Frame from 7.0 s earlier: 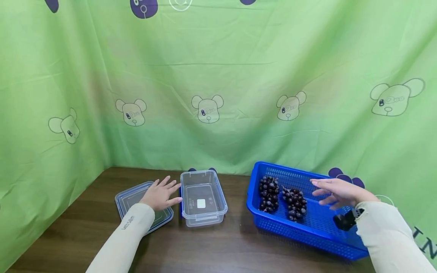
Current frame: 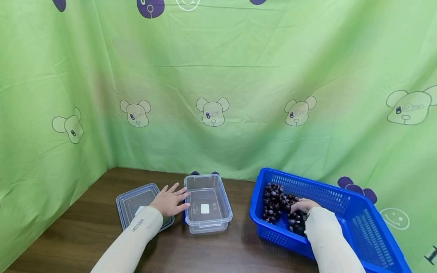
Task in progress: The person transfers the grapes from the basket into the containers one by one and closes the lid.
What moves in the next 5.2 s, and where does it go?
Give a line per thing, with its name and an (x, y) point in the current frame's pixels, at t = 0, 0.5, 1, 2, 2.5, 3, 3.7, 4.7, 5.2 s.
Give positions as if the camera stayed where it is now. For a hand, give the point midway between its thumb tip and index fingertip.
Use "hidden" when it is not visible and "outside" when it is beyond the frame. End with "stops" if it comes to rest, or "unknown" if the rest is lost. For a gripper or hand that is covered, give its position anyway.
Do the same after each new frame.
bunch of dark purple grapes: (295, 213) hidden hidden (283, 189) (276, 187) (266, 186) (252, 186) (223, 183) (216, 187)

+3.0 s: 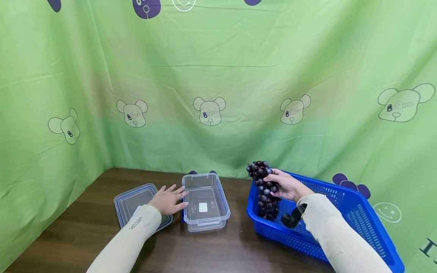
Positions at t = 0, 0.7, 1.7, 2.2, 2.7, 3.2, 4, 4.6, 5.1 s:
bunch of dark purple grapes: (264, 184) (250, 184) (221, 182) (214, 185) (208, 191) (203, 194) (200, 198) (198, 201) (197, 202)
right hand: (275, 176) (261, 176) (233, 174) (225, 177) (220, 183) (216, 186) (212, 194) stops

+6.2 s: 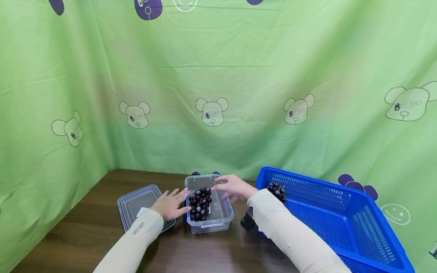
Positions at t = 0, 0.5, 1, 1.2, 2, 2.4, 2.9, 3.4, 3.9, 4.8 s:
right hand: (226, 185) (262, 171) (312, 186) (314, 194) (299, 194) (295, 195) (293, 196) (293, 200) (288, 203) (289, 199)

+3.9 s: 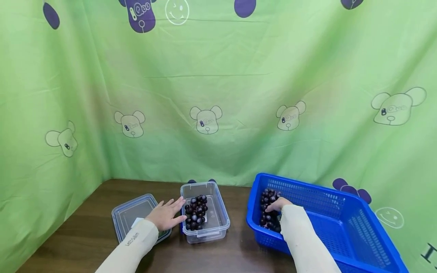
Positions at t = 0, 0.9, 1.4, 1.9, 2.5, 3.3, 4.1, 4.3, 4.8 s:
bunch of dark purple grapes: (270, 209) (270, 209) (270, 209) (269, 209) (265, 210) (260, 211) (264, 202) (266, 196) (258, 185)
right hand: (283, 208) (284, 204) (285, 206) (281, 208) (280, 203) (275, 206) (282, 196) (283, 190) (277, 181)

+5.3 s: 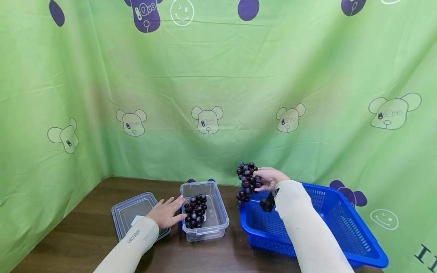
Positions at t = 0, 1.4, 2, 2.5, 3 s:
bunch of dark purple grapes: (248, 180) (215, 198) (207, 202) stops
right hand: (263, 177) (230, 190) (222, 196) (223, 200) (222, 196)

